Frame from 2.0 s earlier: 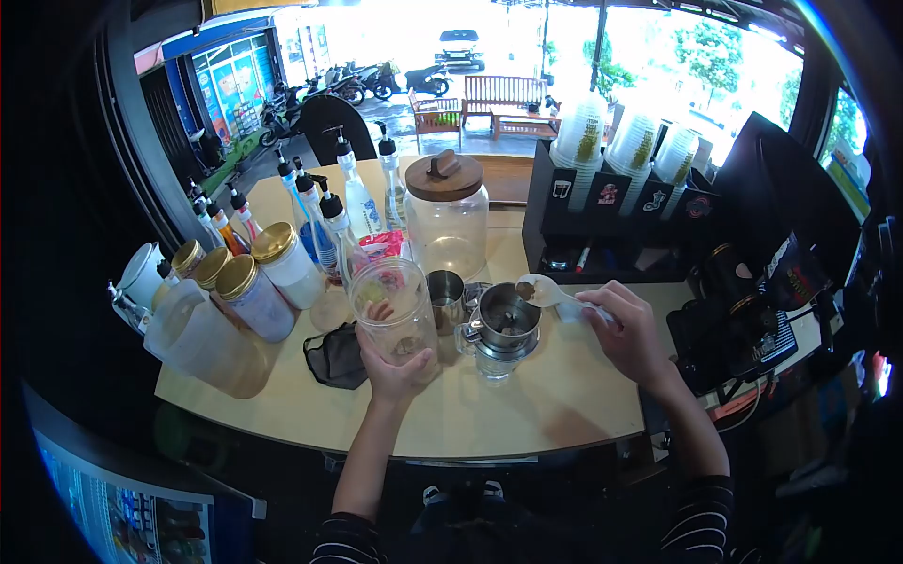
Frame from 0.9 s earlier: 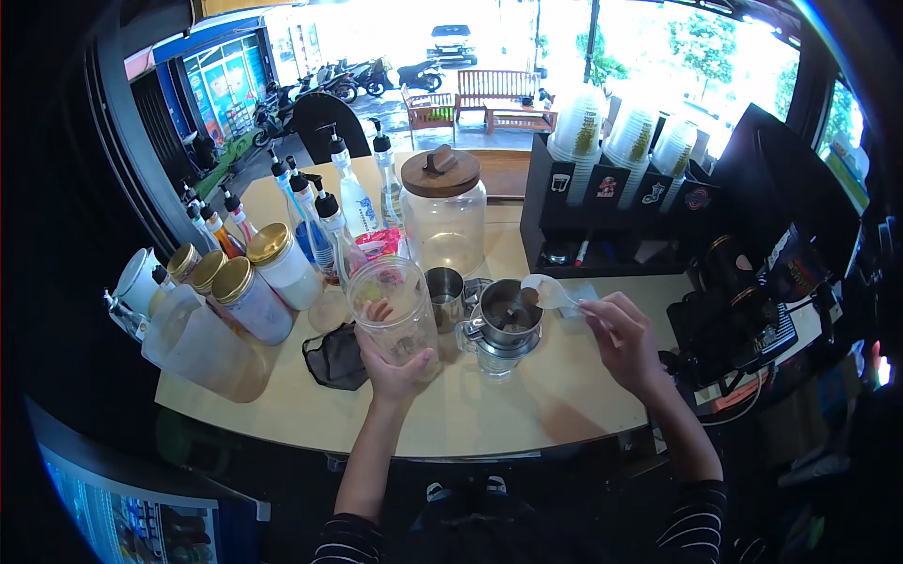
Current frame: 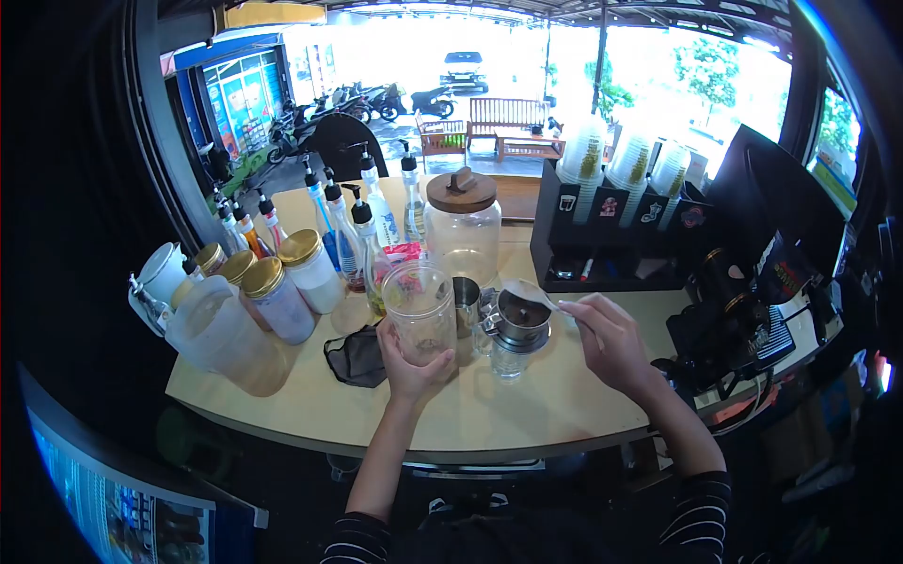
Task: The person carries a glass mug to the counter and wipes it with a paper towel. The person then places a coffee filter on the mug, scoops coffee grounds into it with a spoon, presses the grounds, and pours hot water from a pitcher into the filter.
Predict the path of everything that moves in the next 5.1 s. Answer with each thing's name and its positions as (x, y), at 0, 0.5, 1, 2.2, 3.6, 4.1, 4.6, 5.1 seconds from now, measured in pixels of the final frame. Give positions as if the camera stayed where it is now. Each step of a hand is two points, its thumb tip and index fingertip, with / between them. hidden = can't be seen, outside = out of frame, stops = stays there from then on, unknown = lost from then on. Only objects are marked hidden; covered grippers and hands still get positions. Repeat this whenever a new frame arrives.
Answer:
stainless steel pitcher: (466, 303) (466, 303) (463, 305) (590, 281) (563, 260) (565, 260) (574, 257) (567, 252)
left hand: (450, 352)/(394, 312) (445, 354)/(396, 314) (440, 347)/(390, 313) (512, 353)/(490, 318) (518, 349)/(498, 305) stops
right hand: (579, 323)/(563, 307) (443, 253)/(419, 243) (485, 295)/(483, 298) (613, 251)/(617, 255) (567, 249)/(589, 243) (568, 248)/(591, 240) (577, 245)/(600, 239) (570, 237)/(589, 230)

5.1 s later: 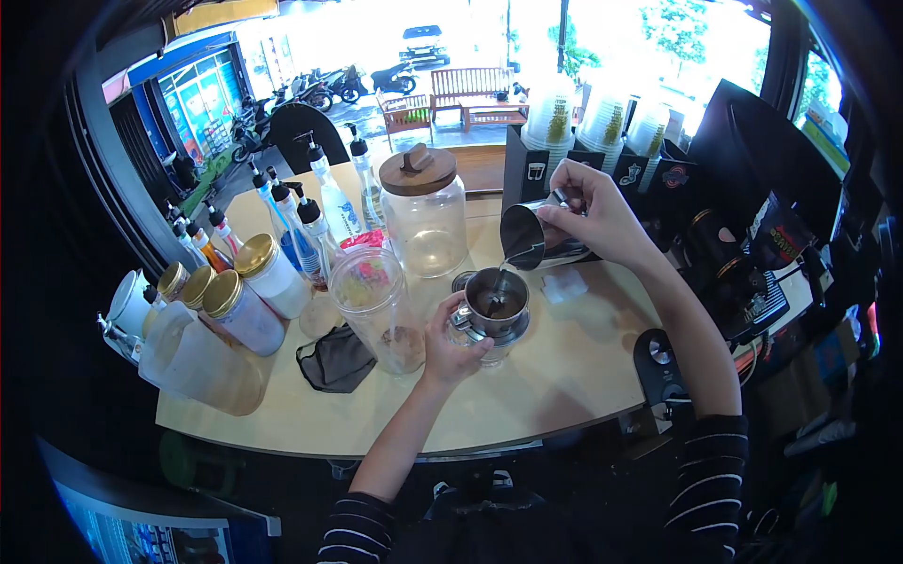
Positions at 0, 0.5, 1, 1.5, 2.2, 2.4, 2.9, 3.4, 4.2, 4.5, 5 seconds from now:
stainless steel pitcher: (538, 234) (557, 252) (555, 317) (539, 324) (538, 324) (540, 333) stops
metal spoon: hidden hidden hidden hidden (310, 323) (296, 351) (518, 370) (563, 276) (510, 283) stops
right hand: (540, 214)/(562, 204) (576, 222)/(591, 224) (585, 293)/(593, 298) (569, 309)/(575, 311) (564, 311)/(570, 306) (582, 308)/(592, 300) (527, 370)/(514, 401) (593, 282)/(590, 281) (542, 303)/(534, 291) (535, 308)/(524, 291) (538, 300)/(528, 284)

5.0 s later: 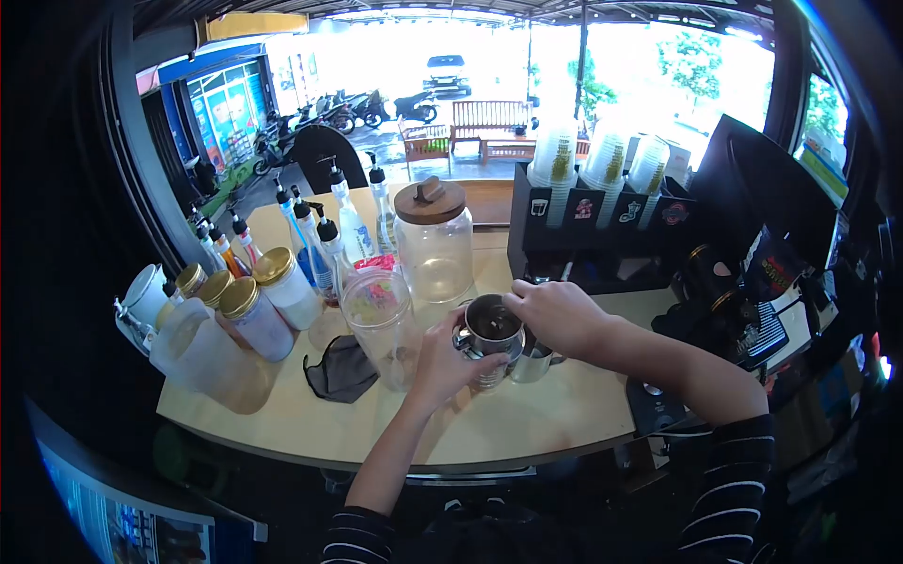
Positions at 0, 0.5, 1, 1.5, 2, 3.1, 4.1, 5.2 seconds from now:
left hand: (506, 360)/(476, 310) (518, 347)/(472, 302) (515, 348)/(488, 290) (500, 340)/(491, 276) (500, 342)/(483, 277) (499, 339)/(491, 279) (497, 342)/(480, 274) (495, 341)/(488, 279)

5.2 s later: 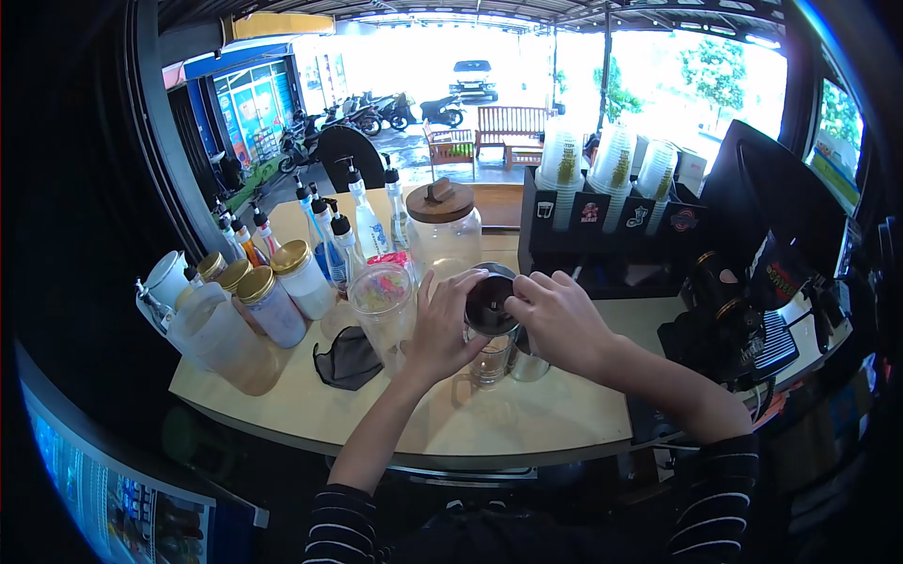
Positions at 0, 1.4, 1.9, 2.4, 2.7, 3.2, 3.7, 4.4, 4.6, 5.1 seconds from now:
right hand: (523, 322)/(519, 313) (532, 315)/(517, 304) (530, 313)/(527, 306) (528, 318)/(523, 311) (533, 308)/(529, 301) (527, 309)/(522, 300) (529, 310)/(526, 294) (531, 313)/(530, 297) (529, 322)/(522, 304) (528, 318)/(519, 308)

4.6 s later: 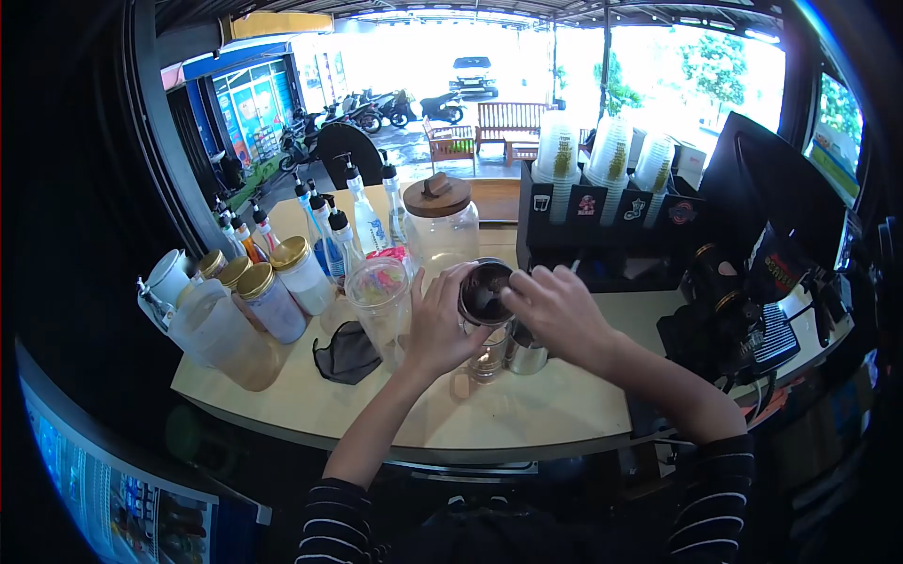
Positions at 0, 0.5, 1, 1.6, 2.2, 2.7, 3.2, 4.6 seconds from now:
metal drip coffee filter: (488, 293) (486, 294) (480, 290) (484, 290) (490, 295) (481, 291) (481, 303) (486, 313)
metal spoon: (498, 296) (496, 295) (494, 287) (498, 285) (490, 286) (484, 286) (495, 288) (447, 278)
left hand: (492, 325)/(472, 268) (489, 328)/(476, 265) (487, 322)/(469, 258) (481, 321)/(477, 258) (477, 323)/(483, 263) (479, 322)/(468, 260) (489, 331)/(464, 271) (458, 287)/(452, 282)
right hand: (523, 313)/(516, 296) (523, 310)/(513, 300) (519, 306)/(512, 295) (520, 295)/(518, 288) (521, 287)/(517, 283) (515, 293)/(501, 289) (525, 298)/(516, 287) (565, 340)/(570, 331)

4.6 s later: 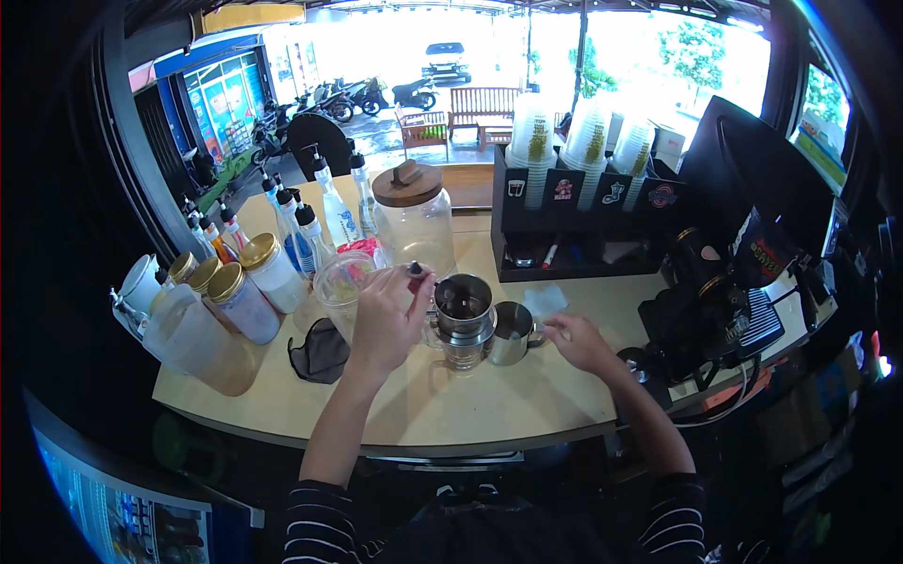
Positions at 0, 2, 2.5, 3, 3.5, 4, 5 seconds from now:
stainless steel pitcher: (511, 333) (492, 252) (490, 254) (490, 256) (482, 250) (488, 244) (504, 256)
left hand: (430, 281)/(423, 276) (414, 277)/(410, 276) (413, 278)/(409, 278) (412, 278)/(407, 277) (400, 276)/(396, 272) (399, 278)/(394, 275) (417, 282)/(414, 277)
right hand: (545, 329)/(550, 320) (499, 236)/(521, 229) (496, 238)/(517, 230) (499, 237)/(519, 229) (488, 235)/(507, 227) (498, 228)/(514, 218) (520, 240)/(540, 232)

